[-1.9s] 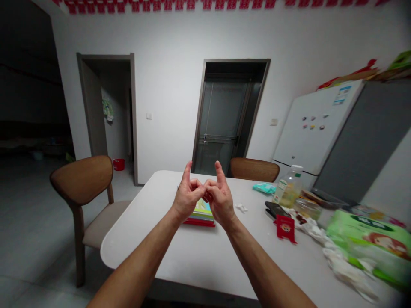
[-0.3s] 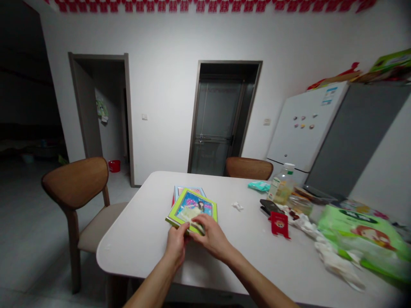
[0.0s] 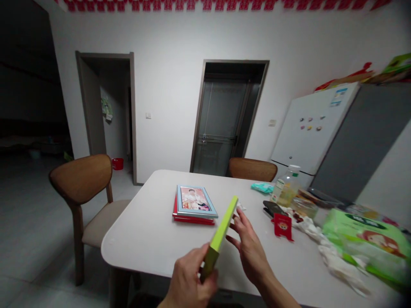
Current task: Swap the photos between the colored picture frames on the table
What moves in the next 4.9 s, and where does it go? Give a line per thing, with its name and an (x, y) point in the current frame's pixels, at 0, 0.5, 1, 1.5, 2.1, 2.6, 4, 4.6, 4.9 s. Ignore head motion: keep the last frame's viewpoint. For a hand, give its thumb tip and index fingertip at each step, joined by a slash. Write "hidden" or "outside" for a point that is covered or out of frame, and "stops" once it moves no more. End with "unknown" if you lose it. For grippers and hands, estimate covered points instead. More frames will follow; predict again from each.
lime green picture frame: (221, 235) (202, 261) (201, 250) (201, 249) (199, 249) (197, 250) (200, 251) stops
brown backing board with stand: hidden (202, 260) (201, 249) (200, 249) (198, 247) (196, 249) (199, 250) (182, 240) (155, 239)
blue photo of woman in pale gown: hidden hidden hidden hidden hidden hidden hidden (207, 229) (197, 249)
left hand: (211, 269)/(216, 255) (222, 307)/(224, 286) (216, 296)/(222, 279) (186, 268)/(183, 241) (176, 261)/(176, 236) (176, 262)/(176, 237) (182, 256)/(176, 236) (172, 243)/(174, 243) (145, 243)/(146, 247)
right hand: (236, 216)/(234, 207) (220, 245)/(215, 232) (219, 247)/(213, 236) (217, 242)/(212, 237) (183, 242)/(182, 243) (194, 226)/(192, 226) (202, 256)/(197, 241) (189, 242)/(187, 232) (206, 243)/(204, 234)

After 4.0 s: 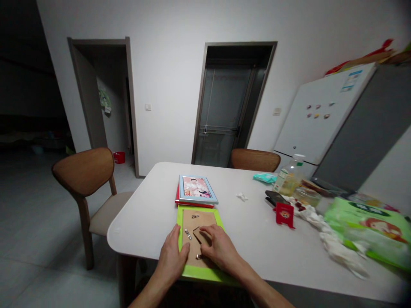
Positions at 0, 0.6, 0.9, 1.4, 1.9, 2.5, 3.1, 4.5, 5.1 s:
lime green picture frame: (203, 239) (203, 239) (203, 239) (203, 239) (206, 239) (208, 236) (211, 241) stops
brown backing board with stand: (202, 237) (185, 228) (158, 228) (151, 228) stops
blue photo of woman in pale gown: hidden (209, 217) (199, 236) (201, 237) (205, 238) (192, 215) (177, 235) (213, 234) (210, 236)
left hand: (185, 243)/(179, 225) (175, 231)/(177, 231) (149, 231)/(150, 235) (139, 230)/(136, 219) (200, 265)/(197, 244) (185, 235)/(188, 214) (157, 247)/(159, 236) (191, 244)/(186, 226) (208, 283)/(206, 252)
right hand: (205, 243)/(199, 229) (192, 230)/(189, 221) (209, 231)/(207, 222) (211, 252)/(205, 252) (224, 233)/(224, 218) (223, 226)/(226, 212) (230, 232)/(230, 224) (224, 223)/(216, 217) (220, 224)/(217, 222)

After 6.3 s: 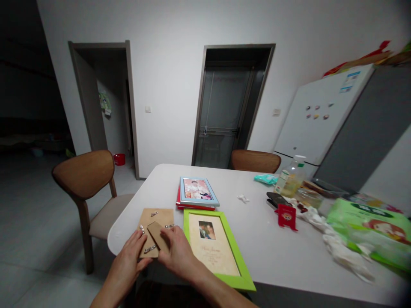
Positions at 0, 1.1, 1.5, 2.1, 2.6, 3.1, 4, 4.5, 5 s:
lime green picture frame: (212, 244) (212, 244) (212, 244) (211, 244) (210, 244) (210, 245) (209, 247) (222, 242) (241, 236)
brown backing board with stand: (155, 231) (213, 244) (212, 244) (213, 244) (211, 243) (209, 244) (209, 245) (224, 242) hidden
blue photo of woman in pale gown: (211, 243) hidden hidden hidden hidden hidden hidden hidden (243, 236)
left hand: (147, 256)/(149, 236) (211, 292)/(204, 254) (209, 292)/(204, 260) (205, 287)/(200, 252) (205, 288)/(202, 254) (205, 293)/(201, 267) (206, 300)/(204, 267) (222, 291)/(223, 272) (241, 252)/(219, 221)
right hand: (163, 253)/(160, 234) (228, 256)/(221, 248) (229, 242)/(224, 244) (216, 274)/(209, 275) (201, 245)/(197, 245) (201, 230)/(198, 230) (203, 215)/(202, 217) unknown

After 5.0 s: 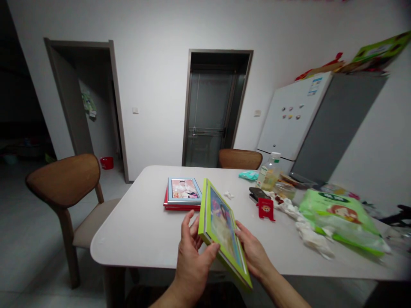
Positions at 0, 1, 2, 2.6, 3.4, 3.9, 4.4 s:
lime green picture frame: (222, 231) (243, 233) stops
light blue picture frame: (185, 190) (185, 191) (199, 239) (188, 242) stops
brown backing board with stand: hidden hidden (197, 236) (187, 240) (184, 239) stops
blue photo of woman in pale gown: (223, 230) (243, 233) stops
left hand: (218, 246)/(200, 218) (195, 230)/(190, 218) (201, 278)/(210, 252) (195, 284)/(203, 268) (175, 286)/(181, 264) (175, 283)/(182, 259) (176, 285)/(182, 268)
right hand: (233, 229)/(232, 219) (198, 208)/(196, 198) (218, 220)/(211, 211) (208, 239)/(206, 229) (197, 249)/(192, 241) (182, 252)/(179, 250) (173, 234)/(173, 234)

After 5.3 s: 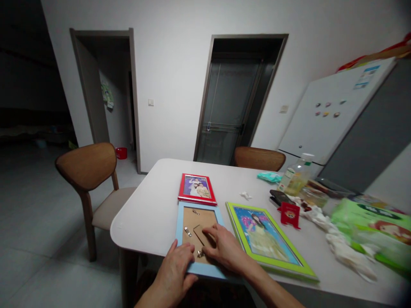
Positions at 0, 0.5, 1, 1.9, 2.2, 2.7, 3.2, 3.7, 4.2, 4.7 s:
light blue picture frame: (202, 237) (205, 240) (205, 238) (211, 235) (212, 233) (210, 239) stops
brown backing board with stand: (202, 236) (197, 232) (164, 227) (158, 229) stops
pink portrait photo: hidden hidden (204, 237) (209, 231) (204, 220) (177, 230) (180, 232) (183, 213) (217, 240) (210, 235)
left hand: (191, 281)/(198, 264) (187, 240)/(186, 225) (154, 229)/(151, 220) (184, 244)/(183, 222) (208, 245)/(215, 229) (162, 241)/(161, 232) (174, 254)/(175, 235) (179, 226)/(180, 212) (194, 255)/(194, 235) (204, 270)/(207, 251)
right hand: (206, 245)/(202, 233) (204, 239)/(198, 226) (223, 233)/(221, 220) (228, 222)/(230, 205) (225, 220)/(226, 206) (229, 230)/(227, 222) (207, 230)/(205, 217) (199, 215)/(201, 204) (228, 227)/(225, 213) (216, 226)/(216, 220)

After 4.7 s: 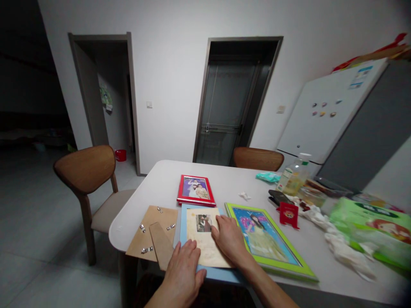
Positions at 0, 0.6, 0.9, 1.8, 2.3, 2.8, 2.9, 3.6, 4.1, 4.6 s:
brown backing board with stand: (155, 231) (157, 232) (159, 228) (206, 238) (205, 236) (206, 237) (206, 238) (205, 236) (204, 237) (199, 238)
left hand: (203, 272)/(205, 252) (140, 262)/(146, 237) (146, 252)/(150, 233) (201, 270)/(197, 245) (201, 289)/(198, 258) (200, 286)/(197, 264) stops
right hand: (215, 226)/(214, 221) (168, 251)/(169, 236) (166, 257)/(161, 231) (223, 265)/(212, 246) (216, 258)/(207, 244) (221, 235)/(215, 233) (221, 235)/(215, 235) (208, 271)/(200, 269) (196, 240)/(189, 236) (194, 234)/(187, 232)

